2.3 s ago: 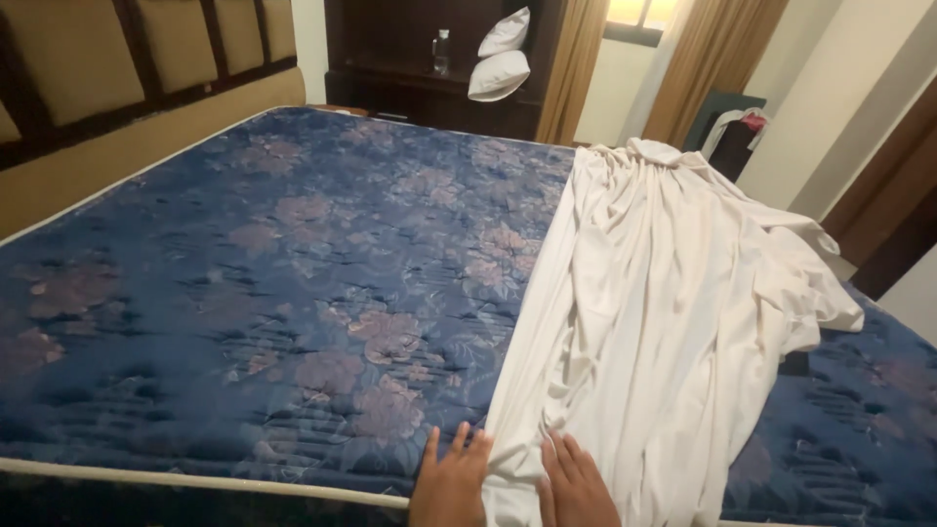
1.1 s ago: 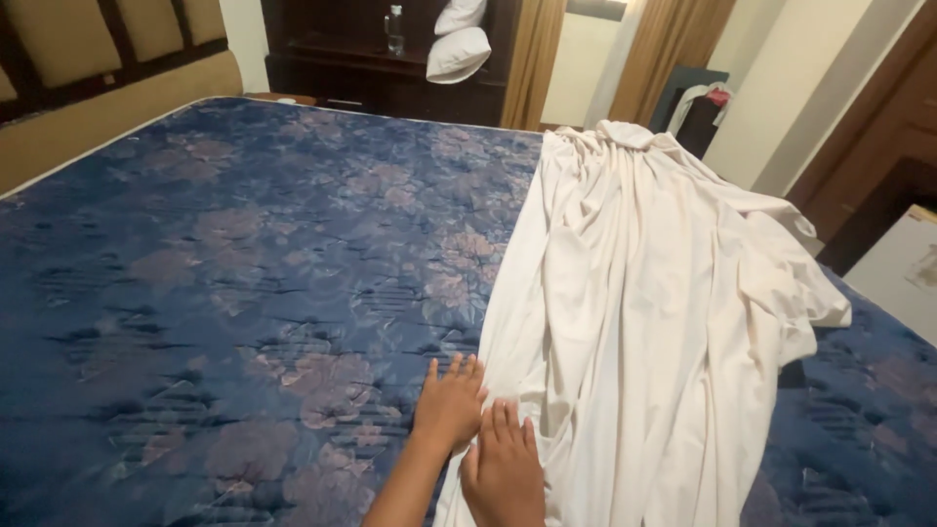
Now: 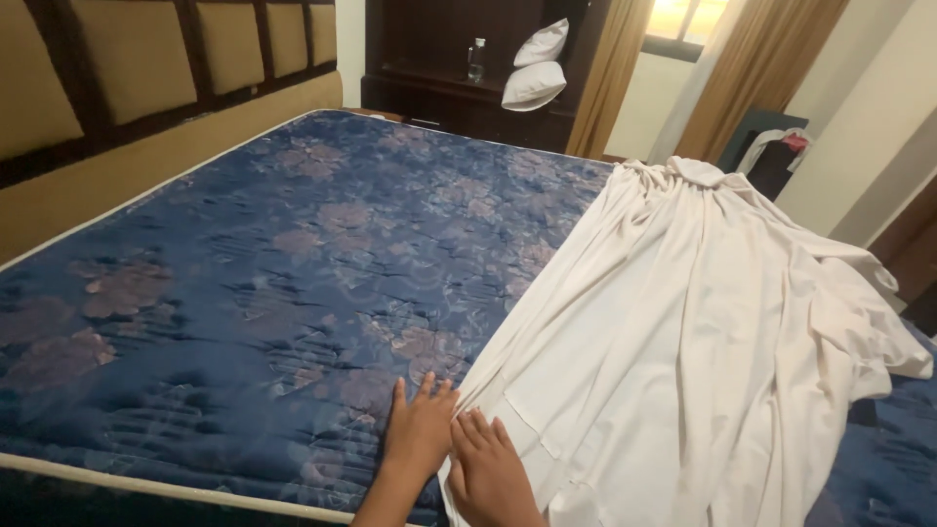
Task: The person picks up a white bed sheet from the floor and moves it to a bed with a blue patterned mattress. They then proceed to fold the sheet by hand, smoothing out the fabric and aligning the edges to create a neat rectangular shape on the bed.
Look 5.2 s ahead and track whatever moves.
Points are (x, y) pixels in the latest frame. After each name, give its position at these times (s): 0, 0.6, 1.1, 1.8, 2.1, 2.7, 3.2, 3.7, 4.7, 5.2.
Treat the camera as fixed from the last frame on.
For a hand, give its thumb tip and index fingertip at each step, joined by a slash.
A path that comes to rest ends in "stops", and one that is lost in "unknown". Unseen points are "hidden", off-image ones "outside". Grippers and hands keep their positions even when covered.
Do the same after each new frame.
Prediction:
white bed sheet: (685, 344) (696, 338) (690, 336) (695, 339) (705, 352) (713, 355) (704, 362) (705, 353) (700, 345) (708, 367)
left hand: (452, 416)/(455, 391) (506, 401)/(499, 364) (497, 392)/(500, 374) (510, 405)/(505, 386) (504, 402)/(507, 368) (486, 428)/(497, 404) (482, 436)/(492, 411) (496, 443)/(491, 412) (497, 418)/(505, 391) (490, 463)/(498, 434)
right hand: (458, 464)/(458, 424) (518, 430)/(540, 391) (519, 425)/(534, 396) (540, 432)/(549, 407) (545, 420)/(561, 376) (533, 452)/(539, 410) (537, 456)/(547, 416) (556, 449)/(562, 416) (525, 435)/(538, 399) (540, 486)/(554, 448)

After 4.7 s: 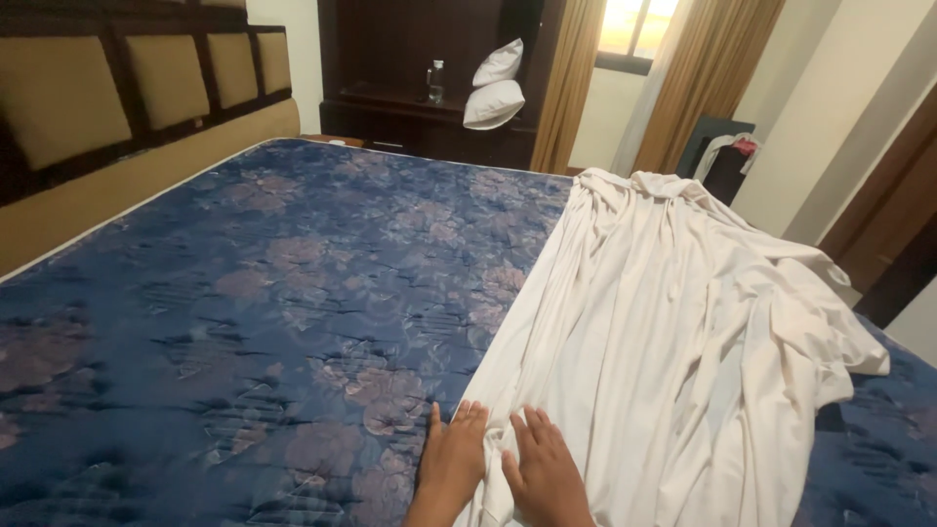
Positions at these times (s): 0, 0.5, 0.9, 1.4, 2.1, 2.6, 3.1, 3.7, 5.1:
white bed sheet: (671, 348) (679, 370) (691, 381) (677, 339) (668, 330) (672, 330) (669, 332) (671, 325) (682, 348)
left hand: (475, 438)/(482, 408) (471, 485)/(478, 454) (483, 526)/(481, 479) (497, 415)/(489, 381) (483, 422)/(480, 400) (483, 432)/(482, 409) (481, 449)/(481, 416) (494, 419)/(488, 390) (511, 443)/(498, 402)
right hand: (505, 453)/(516, 415) (524, 505)/(535, 463) outside/(551, 488) (515, 416)/(524, 380) (505, 429)/(511, 400) (511, 440)/(518, 410) (509, 443)/(516, 412) (508, 428)/(521, 389) (528, 431)/(527, 392)

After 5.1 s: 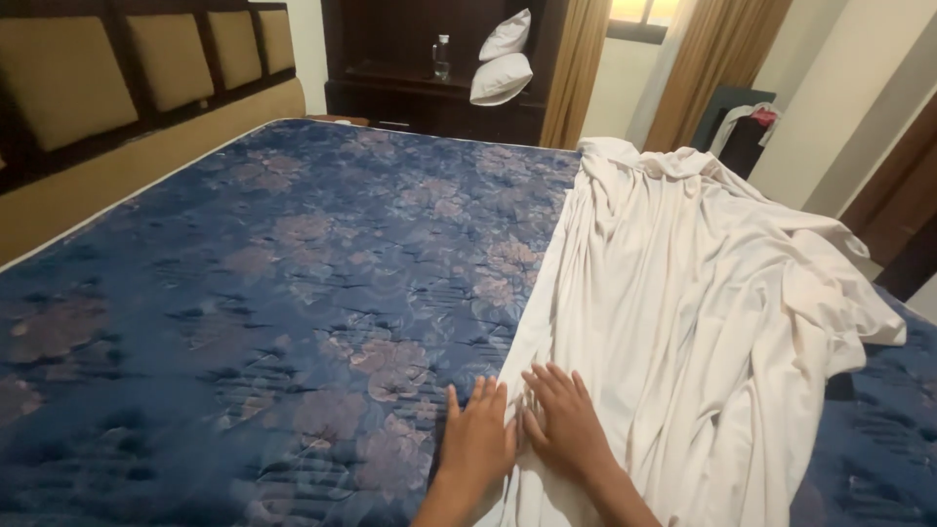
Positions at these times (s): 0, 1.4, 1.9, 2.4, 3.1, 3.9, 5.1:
white bed sheet: (685, 325) (696, 322) (692, 306) (688, 296) (687, 282) (690, 346) (685, 313)
left hand: (513, 426)/(499, 385) (512, 438)/(505, 390) (521, 410)/(506, 382) (516, 394)/(513, 356) (512, 384)/(509, 352) (502, 462)/(498, 419) (517, 404)/(516, 373)
right hand: (529, 413)/(528, 375) (541, 421)/(532, 388) (538, 392)/(535, 368) (528, 385)/(529, 358) (530, 380)/(529, 357) (523, 447)/(517, 425) (531, 400)/(538, 367)

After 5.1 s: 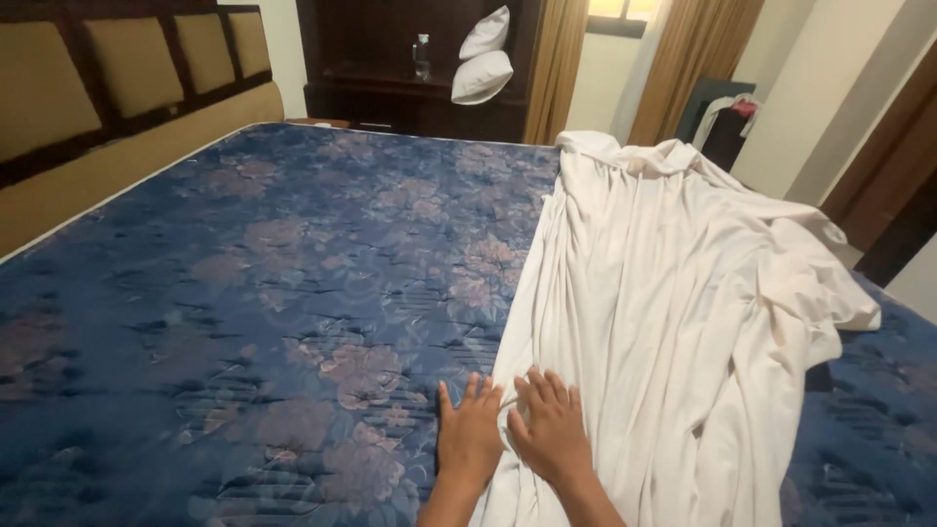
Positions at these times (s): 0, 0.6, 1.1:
left hand: (499, 417)/(498, 384) (488, 441)/(489, 396) (491, 413)/(484, 395)
right hand: (512, 413)/(520, 377) (504, 428)/(514, 393) (502, 405)/(506, 394)

